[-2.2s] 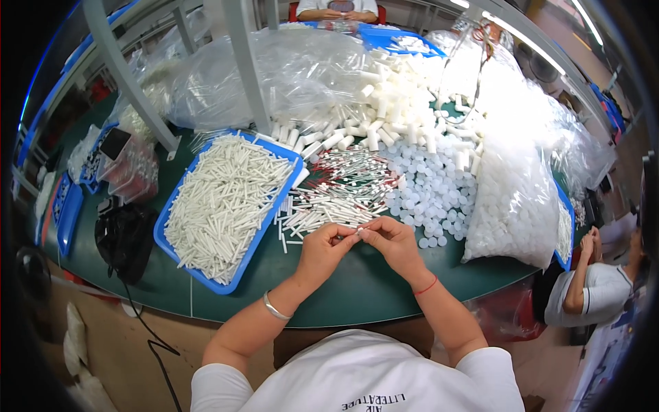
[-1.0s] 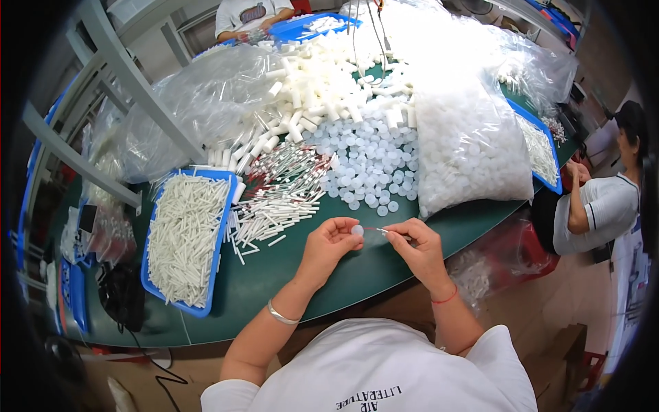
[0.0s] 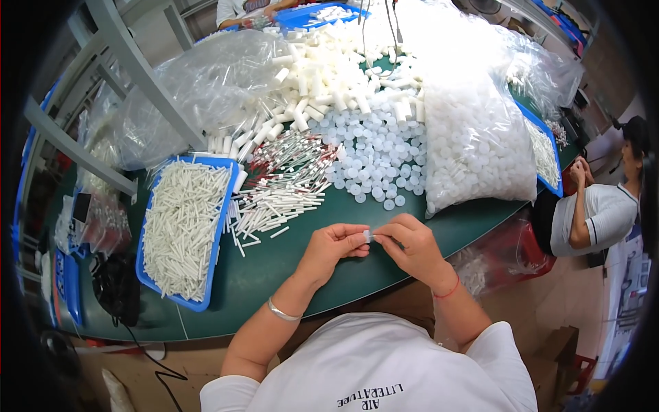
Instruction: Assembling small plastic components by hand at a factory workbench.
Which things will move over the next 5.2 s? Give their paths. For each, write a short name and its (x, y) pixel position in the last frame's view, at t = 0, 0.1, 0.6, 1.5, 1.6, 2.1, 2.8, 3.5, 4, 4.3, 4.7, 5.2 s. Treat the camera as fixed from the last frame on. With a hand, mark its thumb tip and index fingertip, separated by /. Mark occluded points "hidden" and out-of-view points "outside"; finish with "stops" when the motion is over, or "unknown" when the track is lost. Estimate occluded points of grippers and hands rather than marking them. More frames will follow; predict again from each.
translucent round plastic cap: (368, 236) (365, 235) (365, 186) (354, 180) (344, 194) (335, 217) hidden hidden hidden hidden hidden hidden
white plastic cylinder tube: hidden hidden (341, 152) (332, 199) (329, 207) (330, 229) (335, 203) (351, 172) (340, 219) (333, 242) (343, 236) (329, 258)
left hand: (362, 236)/(366, 229) (362, 236)/(365, 228) (350, 162)/(338, 152) (333, 208)/(327, 192) (337, 219)/(334, 202) (324, 219)/(337, 217) (331, 196)/(329, 178) (296, 150)/(299, 129) (333, 225)/(329, 213) (345, 238)/(338, 239) (336, 224)/(344, 241) (335, 234)/(343, 253)
right hand: (381, 235)/(381, 230) (377, 234)/(378, 229) (371, 186)/(369, 191) (359, 188)/(355, 189) (346, 202)/(344, 198) (344, 224)/(344, 217) (336, 213)/(329, 197) (351, 181)/(352, 168) (349, 224)/(338, 208) (342, 253)/(329, 227) (340, 245)/(338, 229) (328, 248)/(310, 245)

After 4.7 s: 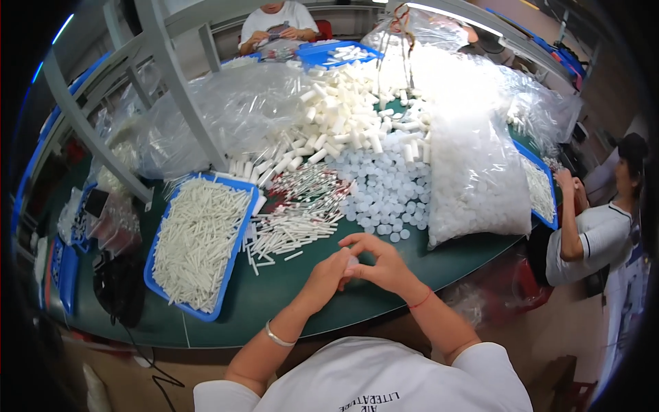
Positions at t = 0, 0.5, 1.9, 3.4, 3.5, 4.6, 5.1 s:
white plastic cylinder tube: (351, 264) (347, 282) (400, 290) (435, 334) (434, 334) hidden (264, 168)
left hand: (345, 252)/(351, 269) (343, 262)/(350, 279) (362, 259)/(387, 271) (414, 321)/(417, 331) (414, 324)/(416, 336) (336, 243)/(321, 218) (339, 239)/(321, 214)
right hand: (348, 271)/(347, 257) (337, 273)/(320, 270) (409, 290)/(410, 274) (414, 349)/(422, 321) (414, 349)/(423, 323) (296, 174)/(295, 169) (287, 176)/(288, 174)

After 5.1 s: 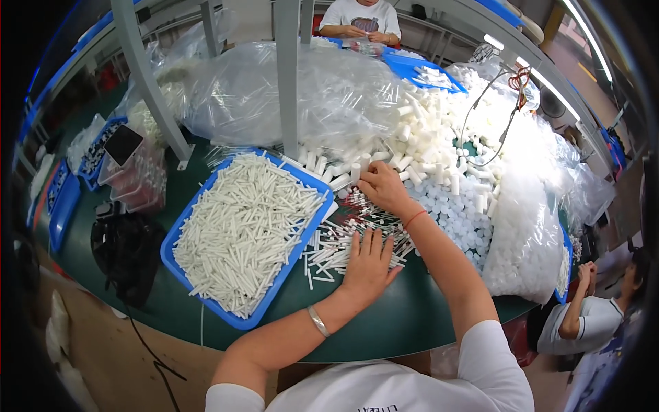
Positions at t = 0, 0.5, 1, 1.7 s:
white plastic cylinder tube: (355, 173) (367, 212) (367, 212) hidden
pile of red-wired white components: (355, 229) (358, 246) (356, 258) (358, 259)
left hand: (398, 267)/(390, 237) (398, 284)/(394, 256) (392, 296)/(393, 270) (386, 310)/(390, 290)
right hand: (361, 184)/(361, 182) (372, 213)/(370, 208) (374, 225)/(373, 219) (334, 230)/(338, 230)

